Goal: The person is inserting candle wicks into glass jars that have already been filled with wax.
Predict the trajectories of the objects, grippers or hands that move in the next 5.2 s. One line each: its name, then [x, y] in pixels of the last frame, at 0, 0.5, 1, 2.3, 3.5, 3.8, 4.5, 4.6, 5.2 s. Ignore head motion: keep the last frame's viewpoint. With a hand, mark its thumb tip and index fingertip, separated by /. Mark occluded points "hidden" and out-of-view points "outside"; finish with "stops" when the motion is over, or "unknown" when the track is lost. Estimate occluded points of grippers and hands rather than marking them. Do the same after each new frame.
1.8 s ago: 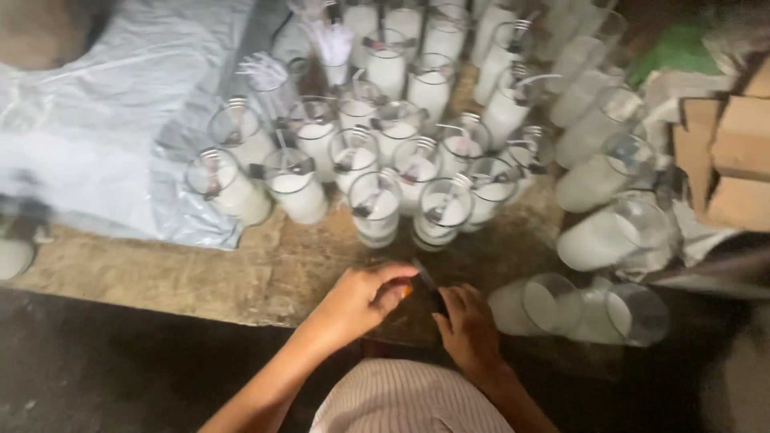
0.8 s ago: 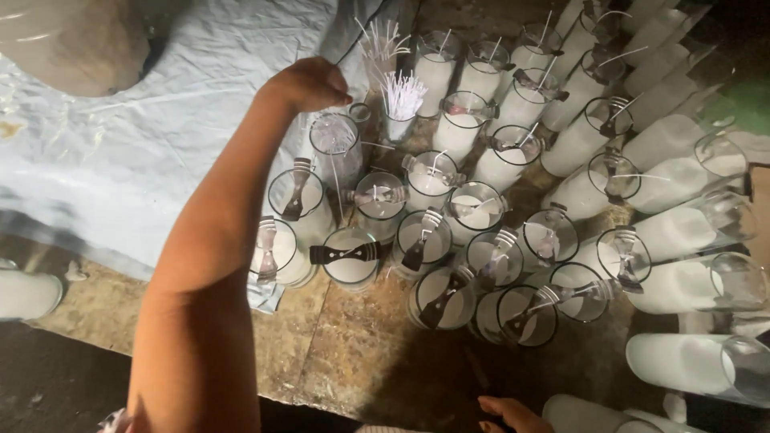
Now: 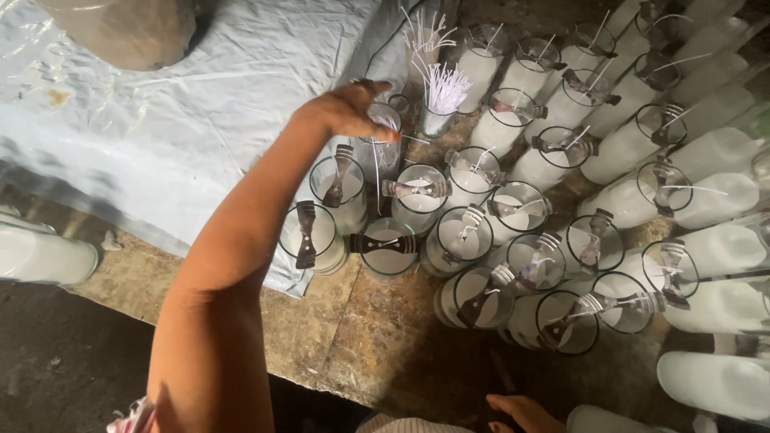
bundle of white wicks: [381, 132] [381, 132] [381, 132] [381, 132] [387, 99] [392, 97] [397, 100] [402, 94] [524, 42]
left hand: [398, 144]/[393, 83] [355, 151]/[377, 108] [363, 123]/[368, 115] [385, 124]/[393, 125] [324, 74]/[333, 84] [212, 19]/[233, 39] [376, 127]/[378, 125] [377, 124]/[380, 123] [384, 120]/[369, 119]
right hand: [497, 426]/[488, 395] [497, 422]/[489, 394] [497, 426]/[490, 395] [535, 411]/[528, 375] [383, 98]/[384, 103] [389, 97]/[383, 98] [391, 97]/[393, 98] [403, 84]/[402, 84] [535, 12]/[524, 22]

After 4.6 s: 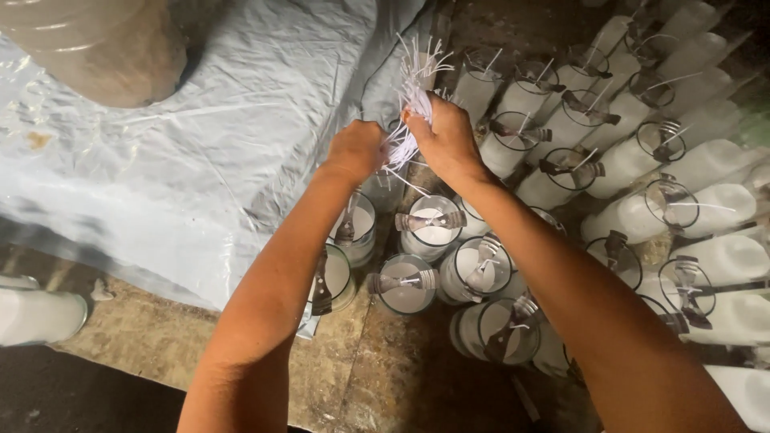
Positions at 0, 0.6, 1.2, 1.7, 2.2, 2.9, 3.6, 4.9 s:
bundle of white wicks: [410, 125] [544, 79] [662, 186] outside outside outside outside outside
left hand: [379, 151]/[381, 150] [388, 148]/[372, 147] [595, 253]/[591, 129] outside outside outside outside outside
right hand: [411, 115]/[409, 114] [558, 50]/[544, 59] [668, 179]/[650, 175] outside outside outside outside outside

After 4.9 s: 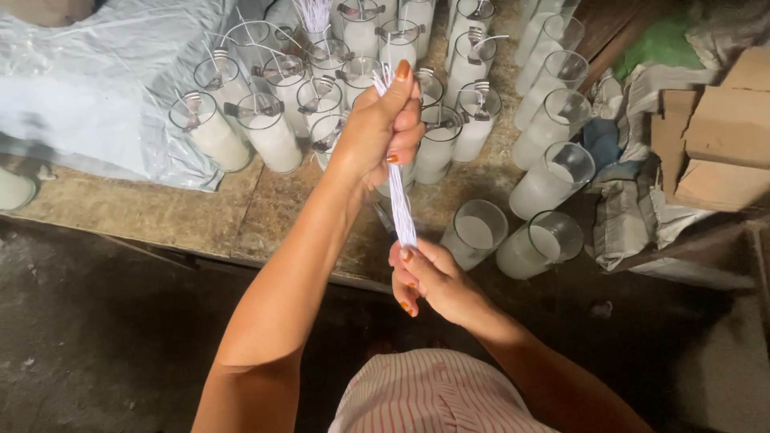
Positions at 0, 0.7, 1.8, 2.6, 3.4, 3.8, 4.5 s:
bundle of white wicks: [397, 186] [402, 155] [466, 193] [392, 205] [392, 206] [396, 206] [473, 184]
single white wick: hidden hidden [551, 195] [508, 203] [509, 203] [503, 209] [505, 213]
left hand: [407, 67]/[414, 102] [408, 183]/[423, 178] [454, 235]/[460, 234] [398, 236]/[398, 239] [398, 237]/[398, 242] [401, 238]/[401, 241] [468, 234]/[450, 219]
right hand: [403, 250]/[398, 270] [437, 234]/[432, 208] [537, 203]/[541, 200] [492, 221]/[488, 217] [496, 220]/[495, 216] [494, 224]/[495, 222] [499, 228]/[498, 222]

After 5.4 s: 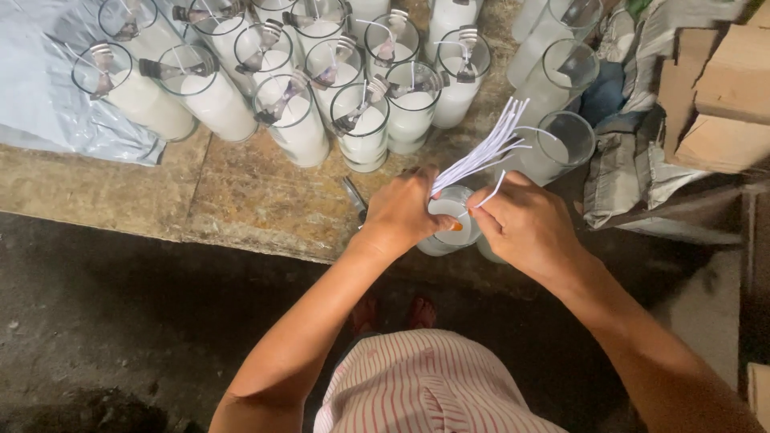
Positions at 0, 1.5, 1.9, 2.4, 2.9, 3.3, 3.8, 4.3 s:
bundle of white wicks: [467, 164] [393, 173] [505, 192] [541, 189] [508, 201] [484, 204] [476, 209] [473, 211]
single white wick: [484, 202] [418, 210] stops
single white wick: hidden hidden hidden [634, 178] [727, 170] [582, 221] [571, 222] [565, 225]
left hand: [452, 227]/[433, 201] [388, 219]/[402, 228] [494, 244]/[502, 257] [546, 236]/[549, 237] [508, 246]/[514, 254] [496, 243]/[498, 253] [487, 248]/[488, 258] [486, 250]/[487, 260]
right hand: [479, 205]/[480, 209] [505, 207]/[498, 187] [506, 235]/[501, 218] [572, 205]/[574, 198] [680, 164]/[697, 161] [570, 210]/[569, 217] [562, 210]/[567, 216] [557, 213]/[562, 219]

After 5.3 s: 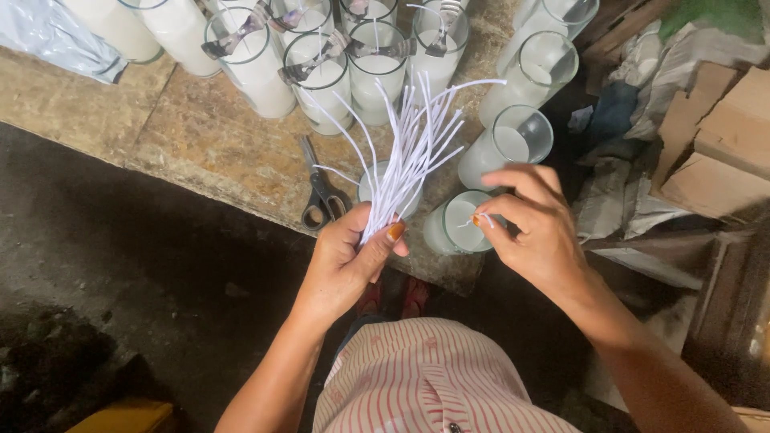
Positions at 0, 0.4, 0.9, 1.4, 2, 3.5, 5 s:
bundle of white wicks: [397, 186] [403, 185] [414, 185] [550, 178] [555, 149] [485, 151] [595, 71]
single white wick: [476, 219] [474, 221] [451, 207] stops
single white wick: hidden hidden hidden hidden [749, 76] [554, 97] [491, 116]
left hand: [396, 229]/[399, 240] [401, 230]/[406, 239] [405, 230]/[410, 250] [532, 231]/[533, 243] [569, 199]/[566, 207] [518, 205]/[520, 201] [615, 117]/[611, 134]
right hand: [482, 208]/[481, 211] [474, 215]/[471, 214] [492, 221]/[491, 210] [543, 210]/[548, 203] [685, 98]/[712, 79] [536, 107]/[543, 117] [602, 109]/[594, 104]

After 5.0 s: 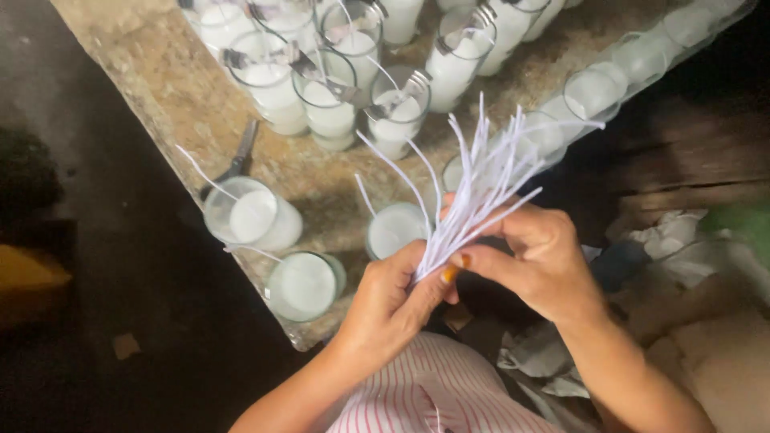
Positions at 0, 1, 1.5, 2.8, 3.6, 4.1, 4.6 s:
bundle of white wicks: [463, 216] [442, 173] [429, 170] [427, 177] [514, 156] [506, 149] [486, 146]
single white wick: hidden [625, 133] [528, 161] [469, 157] [442, 153] stops
single white wick: hidden hidden hidden hidden [568, 135] [710, 60] [587, 122]
left hand: [449, 270]/[450, 285] [452, 211]/[459, 225] [440, 209]/[450, 220] [442, 216]/[451, 225] [519, 195]/[517, 216] [530, 183]/[531, 183] [514, 175]/[517, 176]
right hand: [456, 256]/[453, 247] [589, 145]/[606, 135] [489, 174]/[491, 178] [461, 197]/[465, 195] [539, 173]/[538, 166] [633, 100]/[638, 105] [546, 146]/[548, 145]

